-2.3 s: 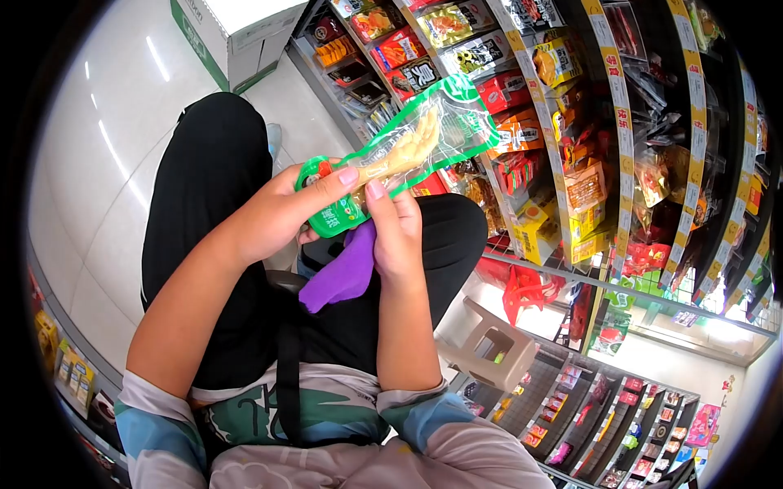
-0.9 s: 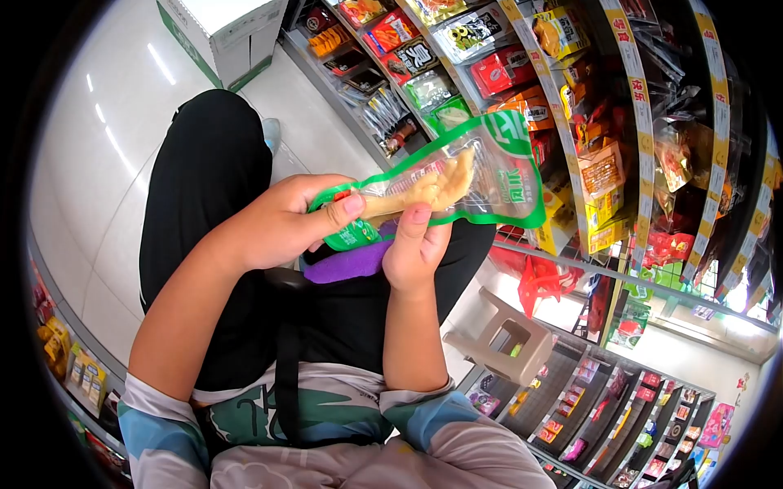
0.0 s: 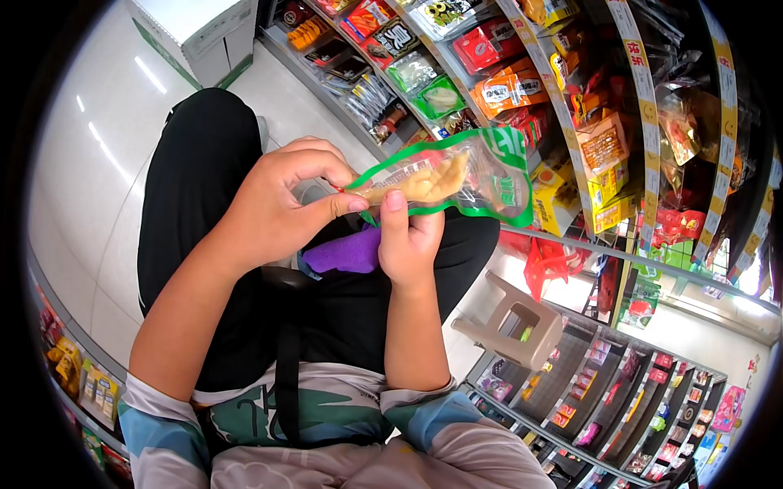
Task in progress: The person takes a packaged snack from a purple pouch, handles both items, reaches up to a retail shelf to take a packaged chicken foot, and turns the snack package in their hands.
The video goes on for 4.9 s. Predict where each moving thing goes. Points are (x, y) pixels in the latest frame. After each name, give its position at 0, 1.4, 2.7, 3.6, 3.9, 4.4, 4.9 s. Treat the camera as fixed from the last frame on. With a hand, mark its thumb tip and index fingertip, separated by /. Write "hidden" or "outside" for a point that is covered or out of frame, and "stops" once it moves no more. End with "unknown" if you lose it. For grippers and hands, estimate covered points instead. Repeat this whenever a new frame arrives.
green-bordered chicken foot packet: (426, 183) (347, 158) (368, 170) (383, 206) (384, 211) (391, 192) (404, 187)
purple cloth pouch: (345, 254) (391, 305) (385, 290) (393, 297) (394, 297) (378, 282) (377, 275)
left hand: (356, 209)/(341, 195) (345, 140)/(358, 148) (369, 168)/(371, 161) (390, 230)/(389, 202) (386, 223)/(390, 198) (371, 233)/(401, 178) (373, 204)/(377, 168)
right hand: (380, 195)/(380, 184) (383, 215)/(355, 197) (379, 209)/(383, 206) (413, 206)/(389, 188) (405, 210)/(397, 194) (382, 205)/(390, 208) (415, 191)/(403, 182)

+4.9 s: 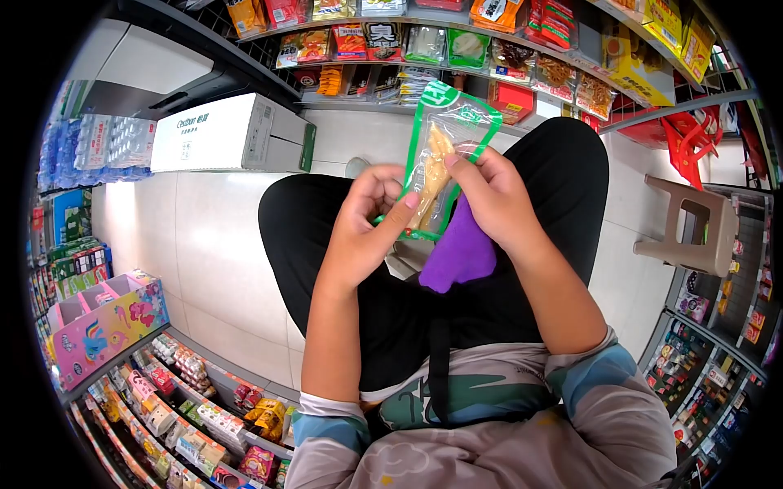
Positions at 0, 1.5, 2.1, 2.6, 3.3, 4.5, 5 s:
green-bordered chicken foot packet: (438, 163) (429, 147) (404, 142) (407, 151) (415, 157) (440, 177) (452, 167)
purple cloth pouch: (460, 252) (449, 256) (448, 263) (449, 266) (451, 266) (459, 258) (459, 262)
left hand: (412, 197)/(404, 164) (396, 201)/(411, 174) (377, 189)/(396, 165) (385, 188)/(406, 182) (397, 203)/(414, 189) (429, 237)/(416, 223) (437, 240)/(434, 214)
right hand: (449, 160)/(441, 157) (430, 163)/(425, 148) (416, 193)/(415, 196) (421, 198)/(416, 196) (421, 192)/(415, 192) (435, 184)/(429, 177) (448, 164)/(437, 160)

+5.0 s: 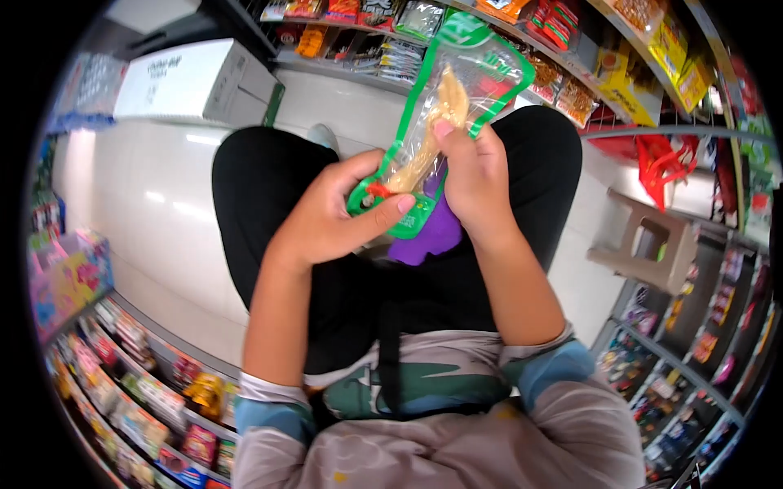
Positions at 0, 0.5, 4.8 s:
purple cloth pouch: (431, 232) (415, 252) hidden
left hand: (410, 204)/(409, 177) (380, 210)/(391, 173) unknown
right hand: (435, 123)/(422, 119) (449, 124)/(411, 108) unknown

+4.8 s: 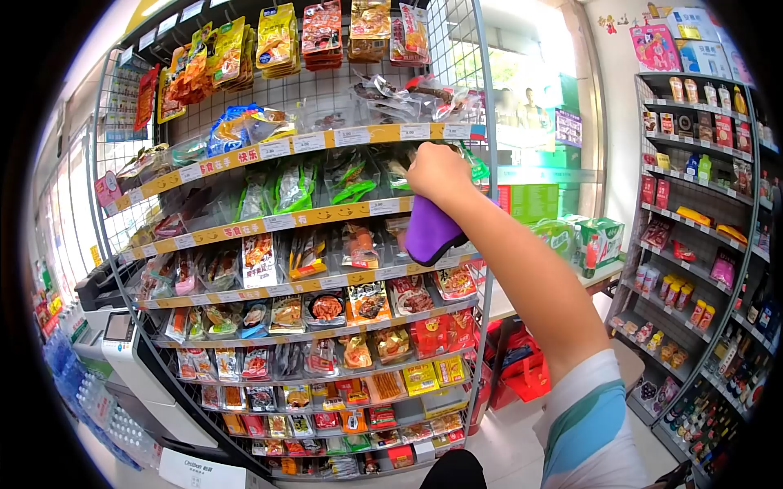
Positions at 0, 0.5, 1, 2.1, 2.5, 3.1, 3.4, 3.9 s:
purple cloth pouch: hidden hidden (473, 257) outside outside outside outside outside
clear chicken foot packet with lime-green ends: hidden hidden (405, 175) outside outside outside outside outside

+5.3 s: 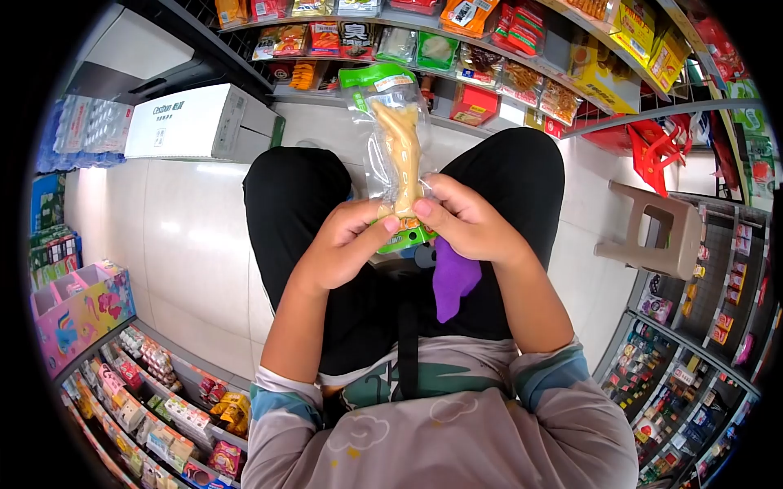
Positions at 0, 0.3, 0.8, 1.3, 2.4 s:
left hand: (396, 222)/(409, 219) (402, 216)/(415, 216) (395, 208)/(387, 216) (392, 210)/(390, 213) (388, 215)/(382, 204)
right hand: (419, 206)/(406, 203) (429, 198)/(415, 196) (446, 175)/(426, 190) (429, 193)/(422, 185) (429, 200)/(428, 195)

